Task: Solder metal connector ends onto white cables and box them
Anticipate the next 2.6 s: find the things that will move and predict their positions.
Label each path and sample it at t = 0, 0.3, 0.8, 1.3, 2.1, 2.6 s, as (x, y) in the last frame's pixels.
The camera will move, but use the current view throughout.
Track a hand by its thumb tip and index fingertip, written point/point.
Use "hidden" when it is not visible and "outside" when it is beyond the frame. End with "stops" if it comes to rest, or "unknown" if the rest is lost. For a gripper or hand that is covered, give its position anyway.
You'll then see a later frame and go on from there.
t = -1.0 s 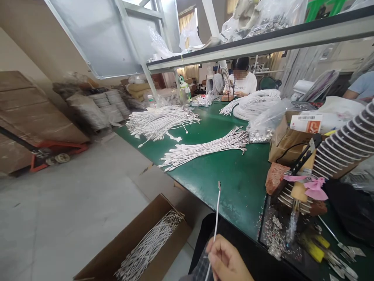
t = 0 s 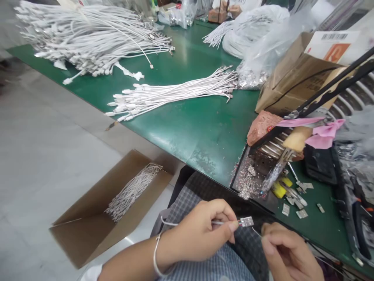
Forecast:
white cable with metal connector: (217, 223) (224, 213) (230, 200) stops
thin solder wire: hidden (254, 223) (263, 206) (262, 204) (260, 206) (264, 210)
left hand: (239, 226)/(234, 231) (245, 217)/(240, 221) (255, 202)/(247, 205) (257, 202)/(248, 205) (257, 205)/(247, 206) (257, 205)/(247, 207)

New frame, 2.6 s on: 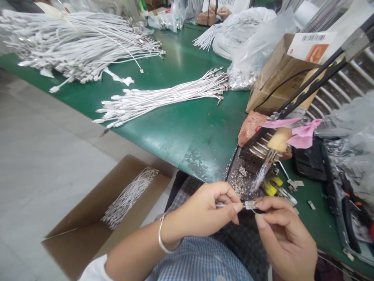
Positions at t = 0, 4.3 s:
right hand: (258, 217)/(259, 224) (160, 237)/(169, 233)

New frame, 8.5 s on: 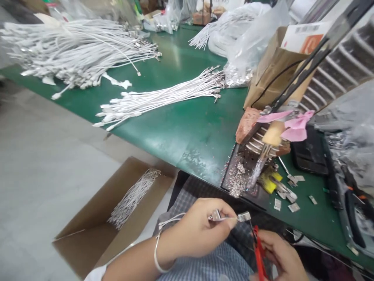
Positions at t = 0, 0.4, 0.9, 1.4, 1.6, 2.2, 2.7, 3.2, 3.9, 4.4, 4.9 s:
white cable with metal connector: (223, 219) (222, 218) (222, 219) (222, 216) (224, 220) (223, 225) (224, 229) (225, 227) (224, 224) (223, 228) (222, 230)
white cable with metal connector: (211, 217) (209, 217) (208, 217) (206, 214) (205, 218) (207, 225) (209, 229) (210, 227) (209, 225) (207, 229) (209, 230)
red-handled scissors: (258, 246) (247, 241) (244, 239) (239, 242) (242, 244) (252, 242) (255, 242) (252, 241) (255, 244) hidden hidden
left hand: (235, 222)/(234, 228) (231, 221)/(233, 227) (235, 218)/(231, 227) (225, 216)/(235, 224) (225, 217)/(234, 229) (230, 224)/(239, 238) (235, 228)/(241, 245) (232, 229)/(237, 238) (228, 222)/(234, 235) (233, 230)/(235, 241) (237, 234)/(236, 246)
right hand: (248, 273)/(250, 241) (241, 248)/(244, 234) (244, 240)/(241, 232) (227, 247)/(226, 245) (232, 249)/(233, 246) (255, 239)/(253, 238) (264, 241)/(257, 244) (257, 241)/(251, 240) (248, 248)/(247, 236) unknown

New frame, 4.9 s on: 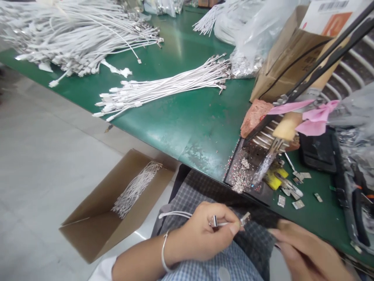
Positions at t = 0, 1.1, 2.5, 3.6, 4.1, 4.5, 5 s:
white cable with metal connector: (224, 224) (228, 199) (231, 189) (235, 191) (236, 192) (236, 194) (235, 196)
white cable with metal connector: (210, 223) (219, 194) (223, 180) (220, 191) (221, 192) (222, 193) (220, 195)
thin solder wire: (277, 247) (256, 208) (258, 200) (256, 200) (257, 199) (256, 199) (251, 202)
left hand: (239, 229)/(238, 240) (238, 207)/(233, 208) (242, 197)/(239, 199) (243, 190)/(236, 198) (244, 190)/(238, 198) (243, 192)/(237, 199) (235, 198)/(234, 204)
right hand: (273, 237)/(269, 236) (259, 212)/(261, 220) (259, 206)/(264, 213) (258, 209)/(260, 213) (257, 206)/(260, 211) (256, 205)/(260, 212) (254, 206)/(256, 214)

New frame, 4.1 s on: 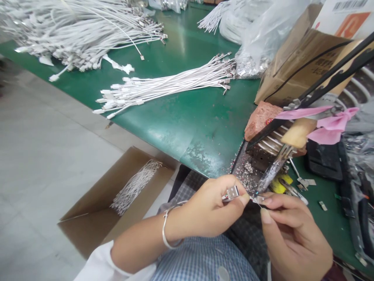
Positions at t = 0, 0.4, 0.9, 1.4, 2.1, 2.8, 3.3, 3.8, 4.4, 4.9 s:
white cable with metal connector: (238, 198) (239, 199) (237, 201) (238, 200) (238, 201) (237, 205) (238, 210) (244, 254) (239, 237) (242, 226)
white cable with metal connector: (224, 197) (224, 199) (222, 201) (225, 200) (225, 200) (222, 204) (222, 208) (236, 233) (228, 213) (229, 203)
thin solder wire: (260, 206) (260, 206) (254, 209) (259, 205) (259, 206) (257, 213) (259, 223) (263, 219) (268, 214) (260, 206)
left hand: (248, 196)/(241, 204) (246, 199)/(241, 206) (238, 204)/(237, 210) (243, 202)/(240, 208) (242, 204)/(239, 208) (240, 209)/(238, 214) (240, 214)/(237, 220) (241, 245)/(246, 236) (246, 217)/(242, 223) (249, 207)/(241, 212)
right hand: (260, 213)/(264, 219) (259, 212)/(264, 220) (257, 213)/(259, 222) (259, 211)/(263, 218) (258, 212)/(263, 222) (260, 218)/(264, 228) (265, 229)/(269, 243) (257, 239)/(255, 241) (270, 221)/(272, 226) (262, 211)/(262, 215)

